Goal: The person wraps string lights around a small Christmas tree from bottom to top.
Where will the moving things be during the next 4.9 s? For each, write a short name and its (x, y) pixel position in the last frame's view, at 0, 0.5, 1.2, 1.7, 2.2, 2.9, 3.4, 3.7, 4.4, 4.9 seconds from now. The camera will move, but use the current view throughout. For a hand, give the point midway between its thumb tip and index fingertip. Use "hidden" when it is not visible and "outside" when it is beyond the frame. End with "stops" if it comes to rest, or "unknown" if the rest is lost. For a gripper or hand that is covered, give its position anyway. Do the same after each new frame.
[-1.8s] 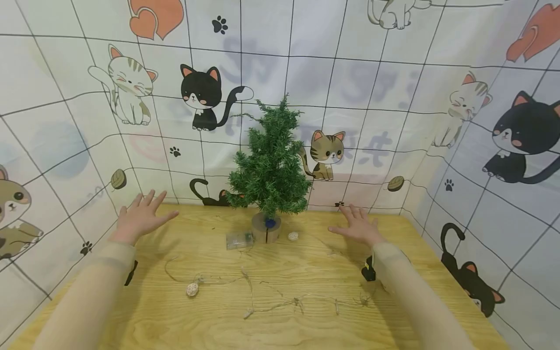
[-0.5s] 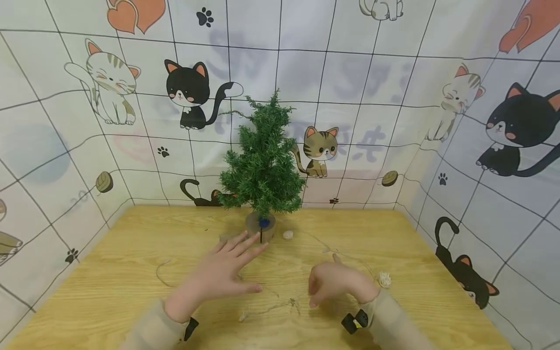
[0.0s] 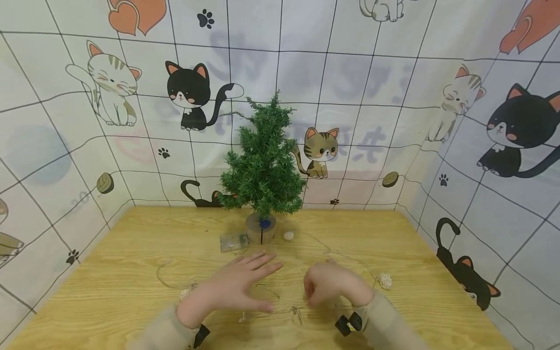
string lights with white woven balls: (294, 310) (284, 301) (276, 281) (267, 268) (257, 259) (243, 253) (214, 231) (215, 222) (220, 186) (187, 226)
left hand: (282, 284) (287, 284) (276, 281) (252, 256) (212, 233) (156, 213) (122, 201) (92, 172) (43, 131) (50, 140)
right hand: (315, 305) (299, 296) (286, 294) (289, 295) (295, 295) (302, 279) (308, 263) (308, 243) (294, 181) (259, 175)

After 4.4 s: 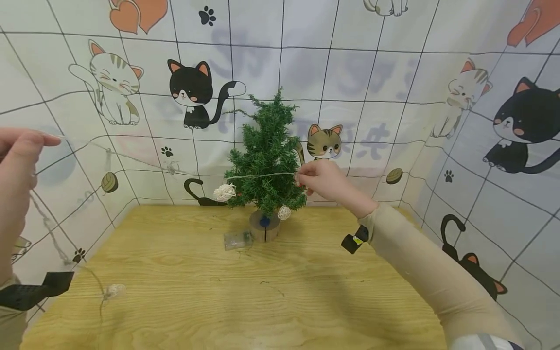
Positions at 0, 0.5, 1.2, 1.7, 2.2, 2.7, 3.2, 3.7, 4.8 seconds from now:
string lights with white woven balls: (223, 185) (192, 225) (178, 246) (176, 237) (174, 200) (179, 152) (181, 129) (228, 102) (271, 84)
left hand: (48, 132) (54, 140) (102, 150) (98, 144) (99, 94) (105, 40) (106, 52) (159, 92) (212, 81)
right hand: (298, 179) (262, 173) (241, 185) (239, 181) (171, 275) (167, 247) (275, 172) (317, 119) (342, 88)

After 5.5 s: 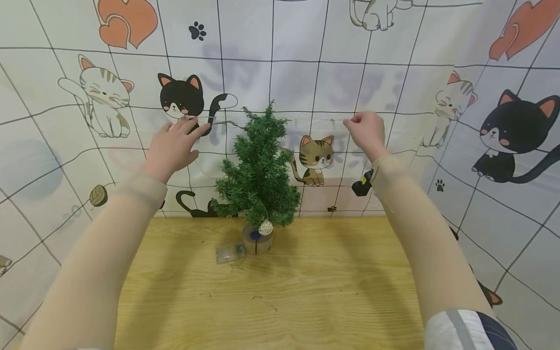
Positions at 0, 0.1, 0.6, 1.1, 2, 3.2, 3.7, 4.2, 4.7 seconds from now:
string lights with white woven balls: (293, 121) (294, 120) (298, 139) (311, 154) (310, 169) (326, 175) (326, 180) (310, 192) (280, 220)
left hand: (206, 137) (208, 135) (216, 160) (227, 191) (232, 192) (219, 182) (235, 189) (259, 215) (266, 246)
right hand: (350, 123) (352, 125) (369, 143) (381, 161) (395, 153) (411, 136) (377, 159) (331, 186) (288, 210)

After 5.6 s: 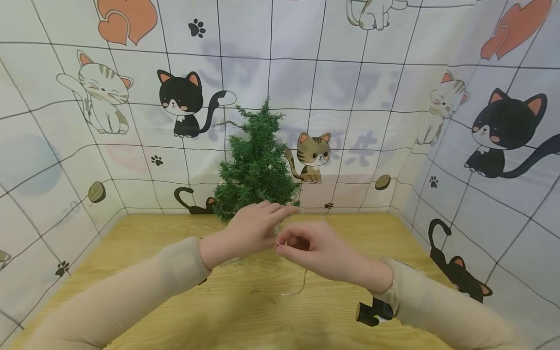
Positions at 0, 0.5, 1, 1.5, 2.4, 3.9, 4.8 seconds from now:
string lights with white woven balls: (280, 233) (297, 224) (304, 205) (295, 205) (270, 220) (241, 195) (238, 187)
left hand: (295, 224) (320, 202) (321, 169) (308, 163) (283, 209) (185, 199) (175, 181)
right hand: (281, 251) (301, 249) (307, 234) (294, 244) (280, 205) (268, 194) (233, 167)

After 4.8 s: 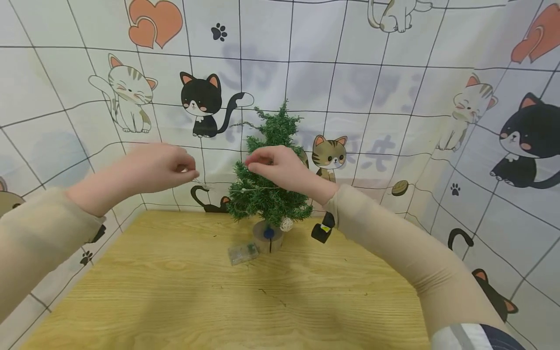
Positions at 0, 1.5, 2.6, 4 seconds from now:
string lights with white woven balls: (254, 187) (258, 188) (261, 174) (261, 173)
left hand: (194, 179) (235, 173) (211, 143) (235, 143)
right hand: (250, 167) (205, 117) (254, 74) (288, 75)

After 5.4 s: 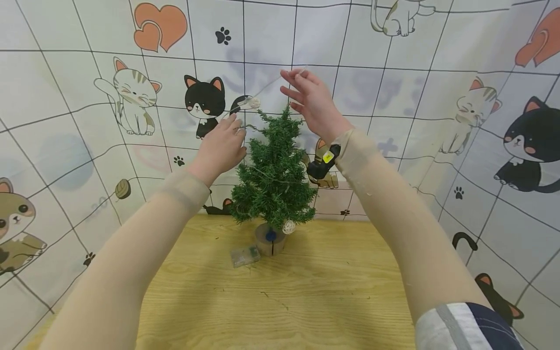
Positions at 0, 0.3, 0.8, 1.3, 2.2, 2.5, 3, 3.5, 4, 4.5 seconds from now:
string lights with white woven balls: (264, 177) (265, 177) (270, 178) (279, 180) stops
left hand: (247, 141) (250, 143) (257, 142) (260, 141) (250, 156) (259, 151) (273, 136) (287, 110) (280, 107) (277, 108)
right hand: (296, 75) (302, 80) (315, 94) (332, 107) (349, 119) (342, 114) (315, 93) (292, 82) (286, 81) (285, 83)

